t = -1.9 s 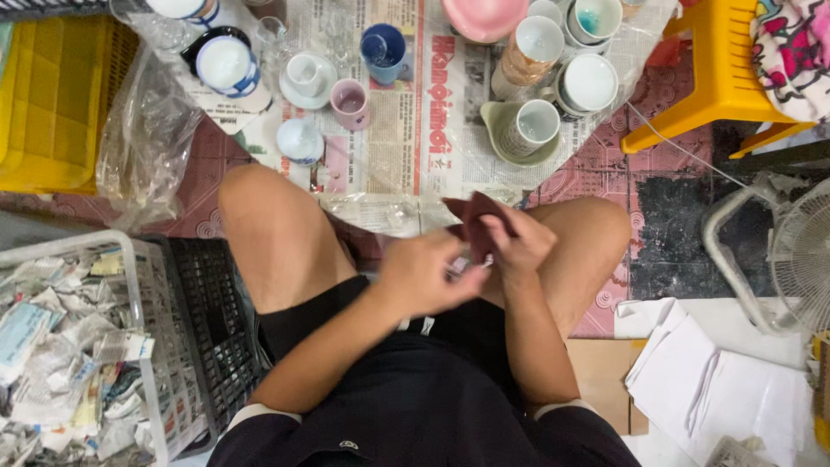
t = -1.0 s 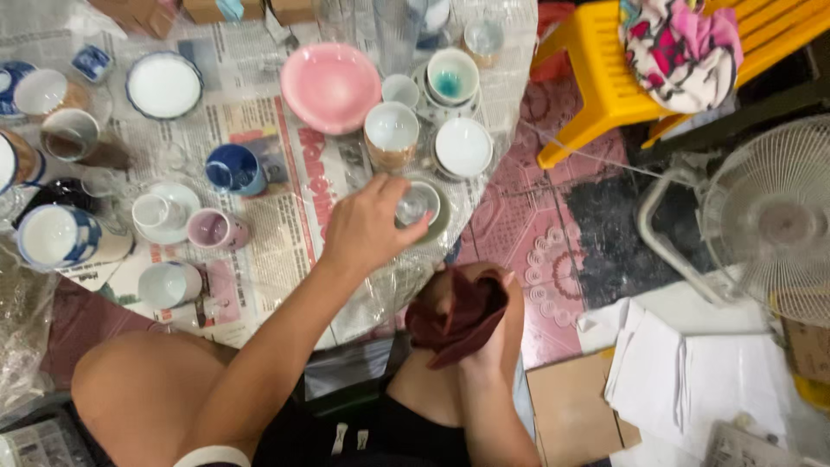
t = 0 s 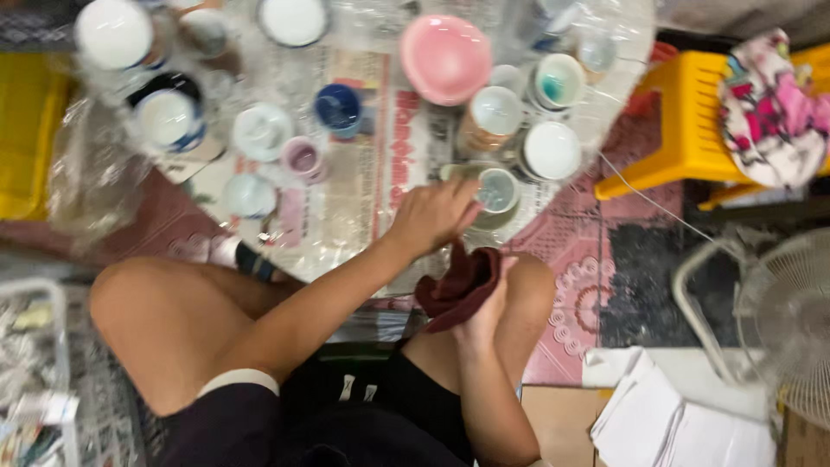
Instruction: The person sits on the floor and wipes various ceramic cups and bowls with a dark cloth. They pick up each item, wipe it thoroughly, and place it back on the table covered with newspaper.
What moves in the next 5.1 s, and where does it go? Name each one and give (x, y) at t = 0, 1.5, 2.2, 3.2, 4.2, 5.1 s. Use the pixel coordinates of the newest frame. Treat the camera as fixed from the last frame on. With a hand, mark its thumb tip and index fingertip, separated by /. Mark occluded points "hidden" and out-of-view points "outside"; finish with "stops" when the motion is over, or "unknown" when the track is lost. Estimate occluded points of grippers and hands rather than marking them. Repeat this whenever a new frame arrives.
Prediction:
dark maroon cloth: (459, 287) (337, 291) (353, 287) (245, 310) (294, 289) (318, 276)
left hand: (482, 210)/(476, 185) (273, 220)/(281, 219) (246, 226)/(211, 173) (229, 304)/(270, 253) (293, 320)/(281, 280) (291, 290)/(300, 249)
right hand: (509, 256)/(474, 252) (402, 285)/(386, 262) (397, 310)/(363, 265) (281, 335)/(258, 328) (317, 295)/(306, 281) (337, 280)/(322, 268)

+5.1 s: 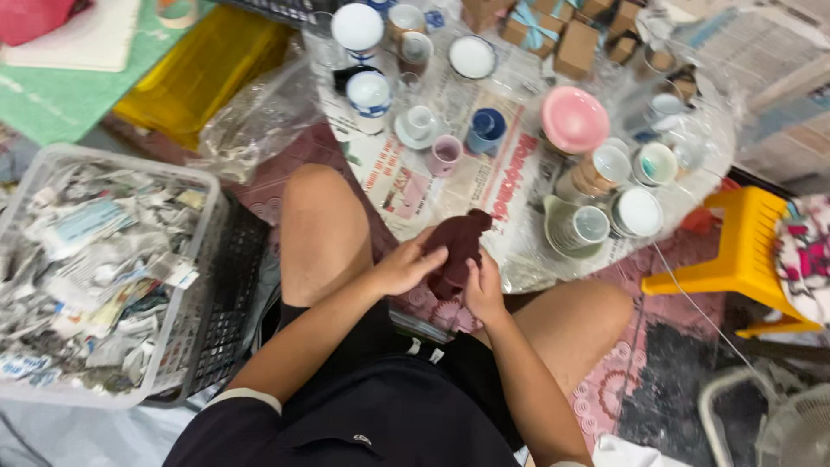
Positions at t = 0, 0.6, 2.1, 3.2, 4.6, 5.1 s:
dark maroon cloth: (456, 248) (452, 246) (447, 250) (438, 250) (431, 271) (453, 266)
left hand: (440, 248)/(448, 223) (425, 230)/(446, 231) (435, 254)/(446, 230) (435, 261)/(444, 223) (437, 269)/(444, 250) (449, 289)/(444, 242)
right hand: (469, 257)/(460, 244) (455, 265)/(453, 250) (442, 279)/(478, 229) (423, 289)/(461, 248) (427, 301)/(452, 249) (468, 268)/(466, 238)

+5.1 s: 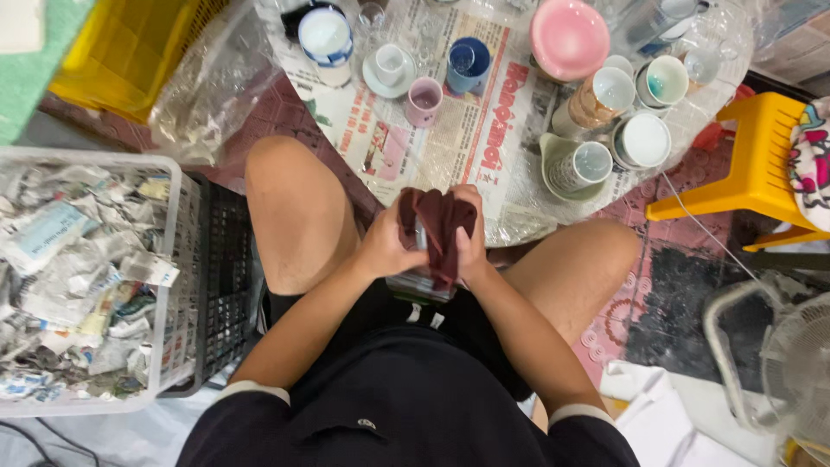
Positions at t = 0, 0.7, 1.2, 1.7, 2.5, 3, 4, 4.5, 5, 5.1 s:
dark maroon cloth: (440, 230) (438, 226) (428, 229) (456, 210) (438, 220) (464, 221) (462, 219) (455, 222) (436, 226) (445, 216)
blue and white floral ceramic cup: (419, 237) hidden hidden (434, 214) (436, 219) (437, 222) (441, 229) (434, 226) (428, 222) (426, 222)
left hand: (438, 255)/(427, 205) (439, 246)/(434, 218) (432, 226)/(438, 211) (429, 239)/(427, 189) (437, 242)/(425, 209) (441, 254)/(425, 195) (444, 261)/(429, 205) (439, 254)/(430, 202) (432, 227)/(432, 217) (439, 239)/(429, 206)
right hand: (455, 232)/(452, 197) (464, 237)/(456, 177) (446, 245)/(446, 200) (473, 197)/(449, 180) (455, 222)/(449, 193) (482, 201)/(454, 185) (473, 218)/(461, 194) (471, 223)/(463, 193) (430, 244)/(439, 211) (446, 227)/(446, 202)

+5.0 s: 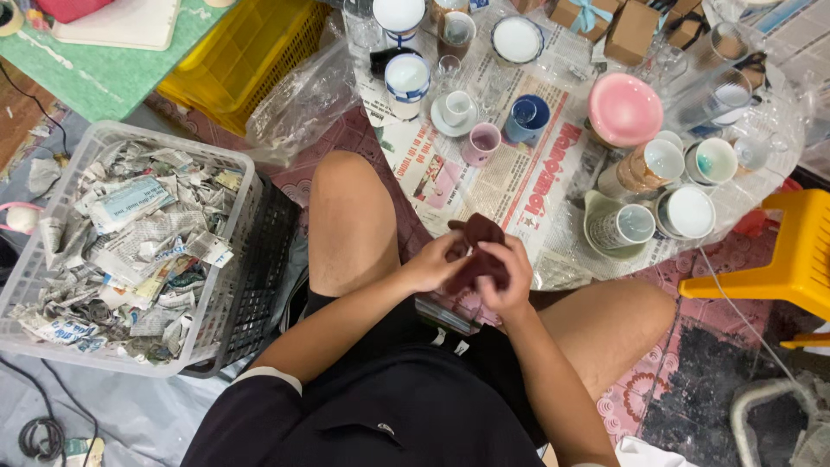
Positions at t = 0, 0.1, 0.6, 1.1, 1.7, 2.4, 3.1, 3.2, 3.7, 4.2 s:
dark maroon cloth: (481, 256) (490, 249) (486, 252) (503, 244) (478, 257) (484, 247) (477, 262) (483, 258) (487, 252) (479, 247)
blue and white floral ceramic cup: (472, 252) (471, 251) (465, 246) (478, 258) (474, 256) (470, 253) (465, 251) (464, 251) (474, 264) (477, 278)
left hand: (472, 258)/(473, 249) (480, 269)/(474, 238) (467, 257)/(481, 222) (474, 272)/(491, 229) (466, 273)/(474, 234) (476, 264)/(474, 208) (473, 275)/(477, 226) (472, 275)/(477, 224) (468, 282)/(478, 226) (471, 284)/(473, 232)
right hand: (472, 272)/(486, 243) (490, 259)/(493, 236) (484, 252)/(493, 215) (507, 228)/(500, 214) (474, 265)/(482, 225) (511, 245)/(499, 222) (472, 278)/(476, 233) (471, 278)/(476, 235) (507, 253)/(492, 241) (474, 268)/(486, 223)

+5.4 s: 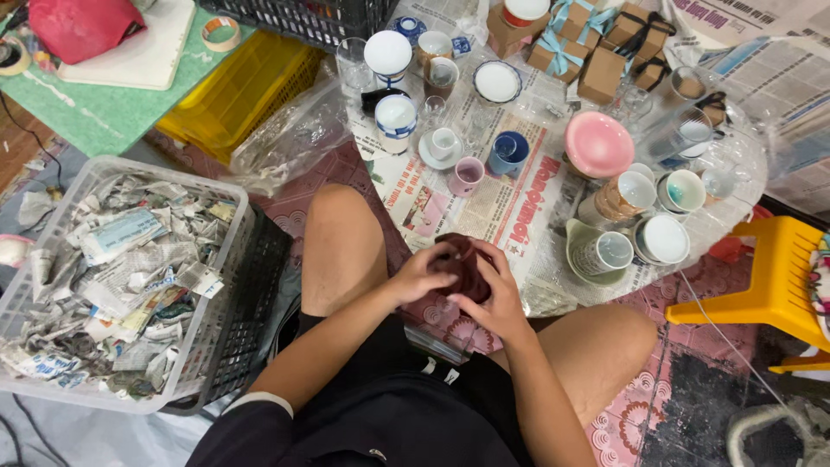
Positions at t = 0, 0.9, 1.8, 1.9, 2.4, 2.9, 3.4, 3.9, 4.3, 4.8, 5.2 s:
dark maroon cloth: (464, 269) (495, 267) (489, 274) (490, 270) (462, 269) (468, 278) (467, 267) (450, 281) (478, 284) (482, 276) (491, 269)
blue and white floral ceramic cup: (449, 266) (476, 269) (476, 265) (472, 265) hidden hidden hidden hidden (455, 275) (445, 249) (452, 266)
left hand: (451, 278)/(458, 253) (462, 267)/(466, 257) (471, 290)/(474, 281) (471, 292)/(472, 286) (445, 271)/(453, 273) (461, 304)/(464, 294) (451, 261)/(465, 283) (448, 253)/(435, 273) (454, 259)/(457, 249) (426, 240)/(443, 258) (438, 247)/(456, 264)
right hand: (447, 299)/(463, 252) (493, 282)/(509, 244) (515, 265)/(498, 242) (499, 274)/(499, 242) (444, 299)/(469, 260) (476, 287)/(464, 258) (453, 293)/(467, 260) (429, 321)/(455, 256) (486, 272)/(481, 274) (547, 265)/(513, 246) (571, 276)/(506, 246)

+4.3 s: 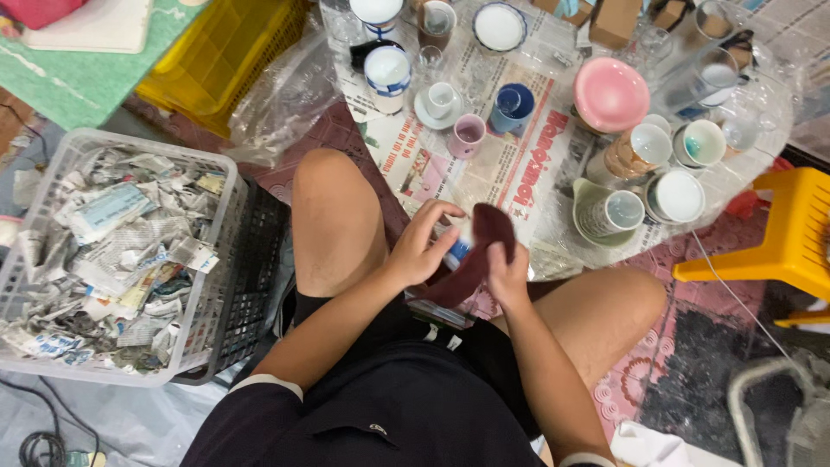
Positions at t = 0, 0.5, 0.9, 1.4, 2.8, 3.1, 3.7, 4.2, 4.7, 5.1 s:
dark maroon cloth: (481, 253) (485, 244) (495, 238) (504, 219) (502, 270) (494, 267) (505, 276) (512, 255) (448, 254) (485, 260)
blue and white floral ceramic cup: (456, 245) (446, 217) (453, 236) (459, 230) (469, 270) (459, 262) (464, 277) (445, 255) (453, 232) (480, 269)
left hand: (455, 230)/(458, 218) (425, 209)/(444, 227) (438, 217)/(458, 233) (441, 218)/(459, 225) (458, 303)/(483, 243) (454, 257)/(457, 255) (461, 297)/(478, 243) (437, 268)/(446, 231) (457, 251)/(467, 229) (477, 283)/(496, 238)
right hand: (489, 240)/(484, 242) (554, 230)/(518, 211) (581, 243)/(510, 212) (513, 236)/(515, 207) (469, 269)/(465, 255) (455, 278)/(455, 269) (468, 273)/(469, 261) (479, 270)/(492, 250) (462, 264)/(471, 239) (506, 246)/(483, 253)

